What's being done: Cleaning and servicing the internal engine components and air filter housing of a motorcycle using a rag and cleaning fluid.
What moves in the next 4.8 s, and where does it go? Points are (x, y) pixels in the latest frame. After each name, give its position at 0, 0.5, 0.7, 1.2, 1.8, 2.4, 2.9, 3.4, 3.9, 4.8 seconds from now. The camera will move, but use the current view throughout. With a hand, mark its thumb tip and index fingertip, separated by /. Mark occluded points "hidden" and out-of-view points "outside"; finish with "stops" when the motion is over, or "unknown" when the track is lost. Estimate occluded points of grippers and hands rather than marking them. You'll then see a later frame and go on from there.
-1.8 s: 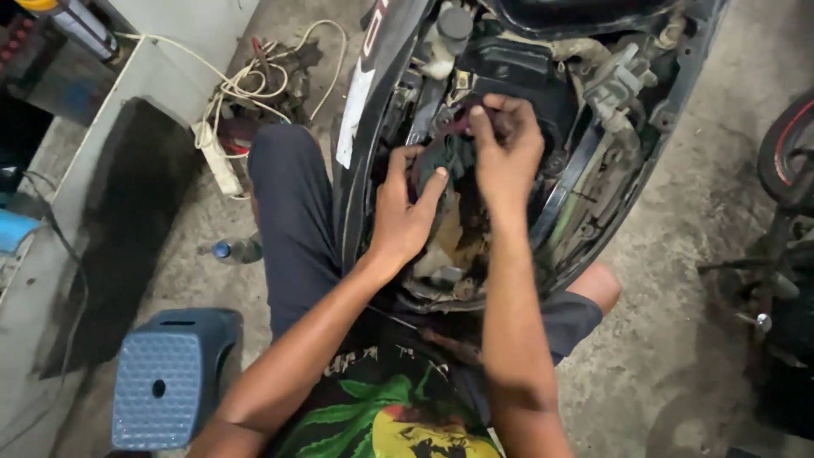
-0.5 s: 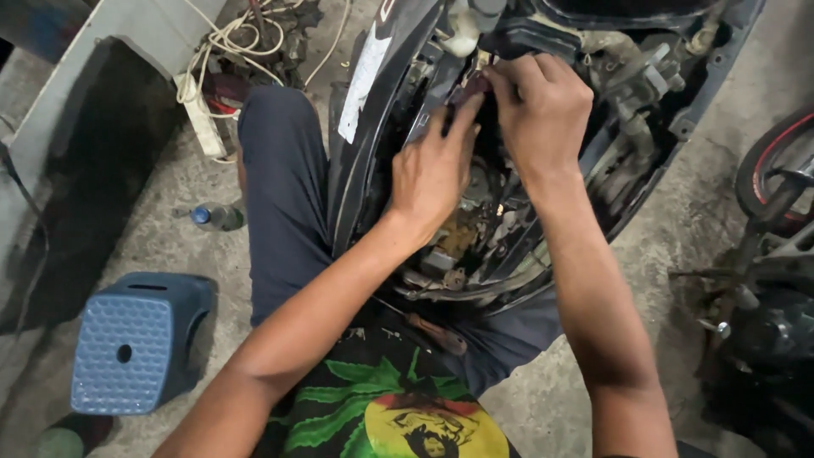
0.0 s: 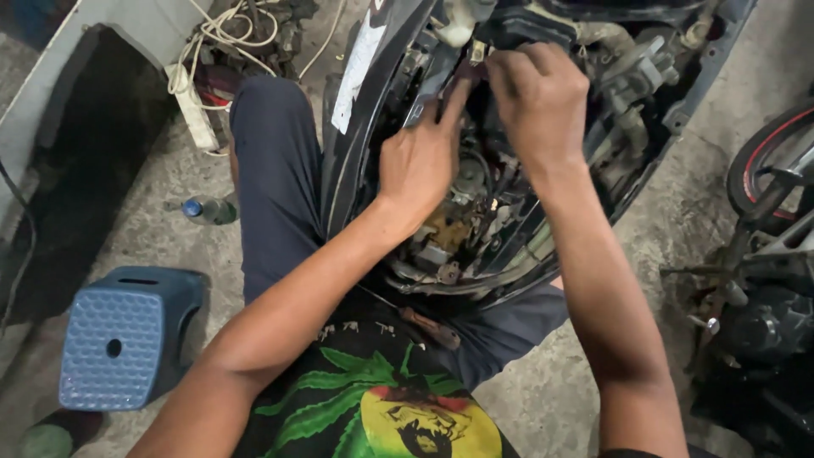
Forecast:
left hand: (456, 123)/(464, 76) (451, 94)/(444, 80) (439, 114)/(469, 74) (469, 103)/(453, 96) (470, 75)/(452, 92) (462, 79)/(448, 80) (450, 110)/(473, 69) (449, 118)/(470, 73) stops
right hand: (491, 53)/(499, 57) (502, 47)/(507, 55) (500, 76)/(501, 75) (505, 61)/(503, 70) (502, 58)/(495, 60) (493, 53)/(515, 77) (496, 47)/(515, 85) (501, 48)/(522, 89) (494, 68)/(507, 84) (500, 70)/(506, 82)

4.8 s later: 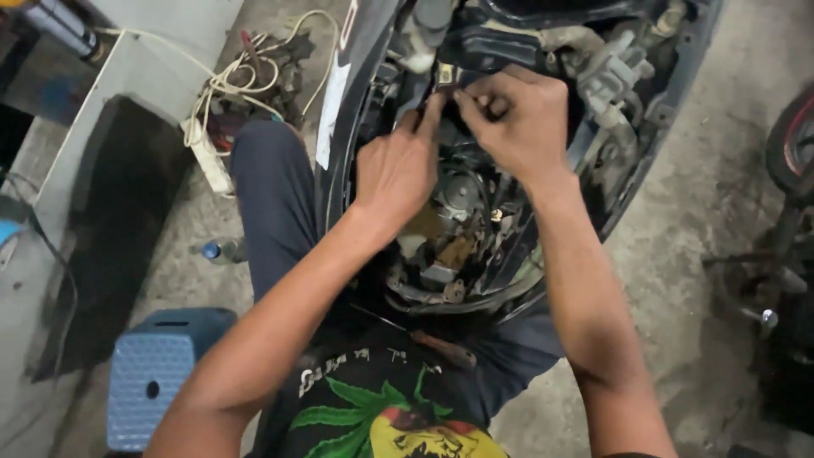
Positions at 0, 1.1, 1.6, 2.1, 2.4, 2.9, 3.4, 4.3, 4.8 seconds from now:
green and maroon rag: (448, 109) (464, 148) (466, 146) (458, 136) (448, 138) (453, 160) (455, 167) (437, 136) (435, 177)
left hand: (426, 140)/(437, 92) (451, 135)/(441, 86) (453, 139)/(438, 90) (445, 139)/(431, 104) (432, 146)/(425, 115) (433, 125)/(432, 108) (437, 132)/(436, 94) (431, 128)/(412, 73) (416, 145)/(430, 123)
right hand: (460, 89)/(469, 100) (461, 82)/(472, 92) (464, 77)/(473, 90) (454, 86)/(464, 96) (452, 93)/(460, 100) (439, 105)/(447, 109) (444, 97)/(455, 109) (445, 104)/(440, 69) (435, 132)/(432, 116)

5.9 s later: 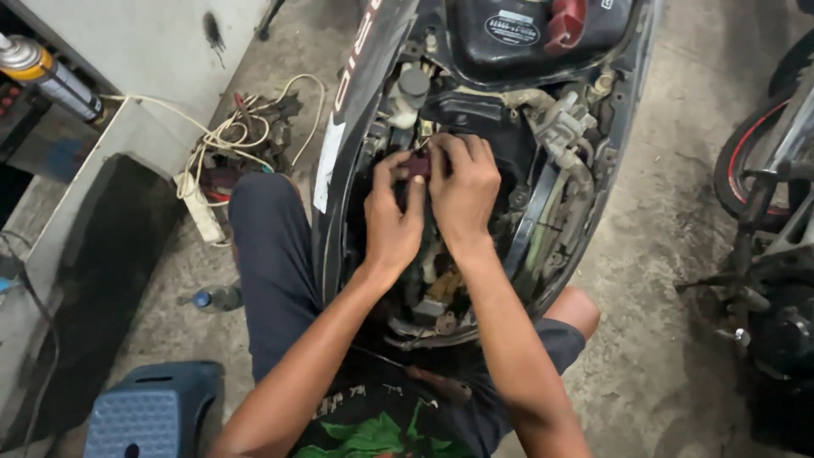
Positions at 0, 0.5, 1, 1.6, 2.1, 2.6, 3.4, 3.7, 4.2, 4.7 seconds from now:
green and maroon rag: (420, 172) (415, 169) (414, 169) (409, 185) (422, 200) (470, 184) (463, 179) (532, 159) (514, 167) (483, 182)
left hand: (419, 180)/(407, 152) (417, 179)/(407, 152) (410, 179)/(407, 152) (412, 191)/(404, 165) (412, 192)/(412, 169) (463, 210)/(442, 168) (448, 199)/(454, 175) (512, 171)/(512, 146) (504, 151)/(507, 134) (477, 174)/(482, 157)
right hand: (430, 141)/(437, 140) (428, 135)/(433, 133) (421, 137)/(420, 132) (418, 155)/(416, 148) (425, 169)/(425, 164) (490, 180)/(492, 172) (478, 132)/(487, 133) (566, 93)/(570, 87) (545, 103)/(561, 73) (517, 127)/(505, 111)

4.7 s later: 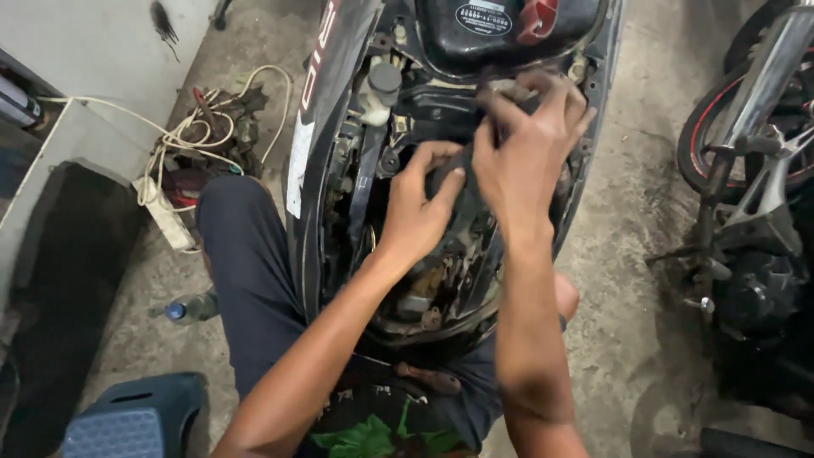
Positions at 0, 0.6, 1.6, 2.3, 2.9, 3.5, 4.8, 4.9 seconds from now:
green and maroon rag: (463, 178) (428, 217) (461, 242) (481, 245) (443, 108) (443, 106) (426, 187) (426, 182)
left hand: (457, 170)/(461, 153) (384, 185)/(426, 183) (453, 218)/(472, 217) (484, 231)/(490, 229) (425, 124)/(443, 105) (417, 107)/(425, 108) (422, 118)/(422, 111) (418, 120)/(419, 110)
right hand: (495, 121)/(482, 105) (449, 270)/(464, 185) (504, 243)/(505, 226) (507, 184)/(505, 192) (485, 91)/(493, 102) (494, 88)/(483, 127) (453, 147)/(458, 94) (441, 150)/(448, 90)

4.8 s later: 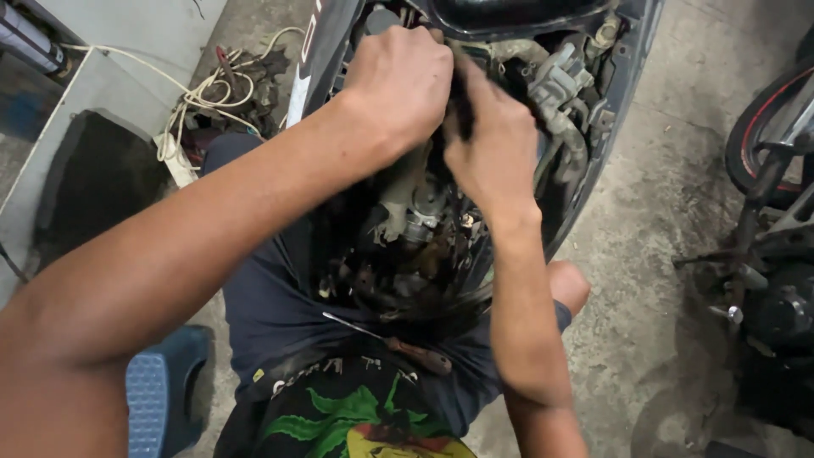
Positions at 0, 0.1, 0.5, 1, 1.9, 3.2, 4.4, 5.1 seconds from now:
green and maroon rag: (426, 153) (427, 148) (412, 150) (410, 167) (394, 184) (455, 133) (445, 148) (446, 158)
left hand: (426, 76)/(427, 69) (421, 78)/(425, 68) (419, 72)/(421, 57) (423, 77)/(413, 73) (450, 109)/(441, 45) (461, 133)/(460, 104) (449, 152)/(454, 118) (447, 153)/(456, 126)
right hand: (452, 106)/(459, 44) (440, 109)/(449, 40) (454, 135)/(473, 56) (490, 192)/(522, 149) (482, 200)/(505, 158) (495, 83)/(493, 70) (483, 114)/(483, 88) (483, 138)/(492, 110)

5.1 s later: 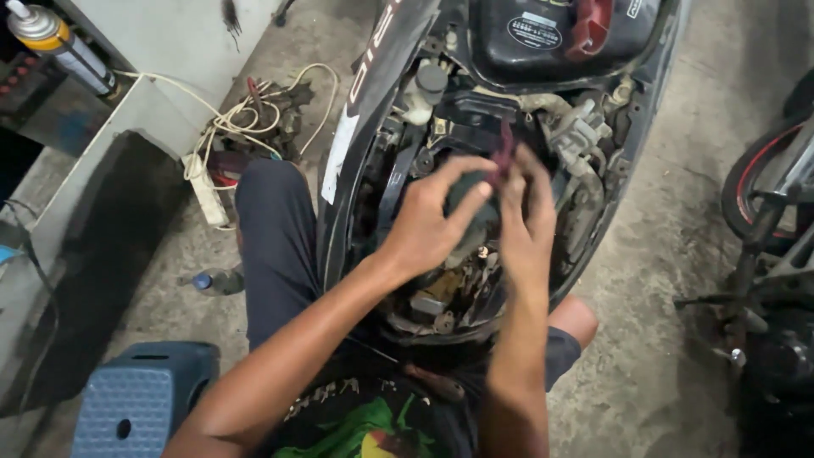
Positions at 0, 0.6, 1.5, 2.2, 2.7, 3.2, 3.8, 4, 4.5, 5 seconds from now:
green and maroon rag: (481, 193) (487, 241) (586, 157) (487, 97) (556, 212) (492, 134) (438, 143) (452, 175) (482, 132) (518, 253)
left hand: (486, 189)/(495, 166) (499, 234)/(505, 231) (478, 216)/(481, 168) (442, 190)/(441, 163) (489, 260)/(488, 178) (441, 202)/(449, 198) (416, 215)/(420, 198) (440, 234)/(440, 216) (451, 245)/(448, 223) (433, 307)/(440, 273)
right hand: (515, 178)/(522, 153) (588, 184)/(592, 189) (586, 157)/(627, 152) (515, 81)/(527, 59) (631, 193)/(640, 173) (468, 151)/(514, 132) (418, 171)/(443, 143) (451, 187)/(481, 168) (458, 183)/(482, 151) (559, 248)/(561, 229)

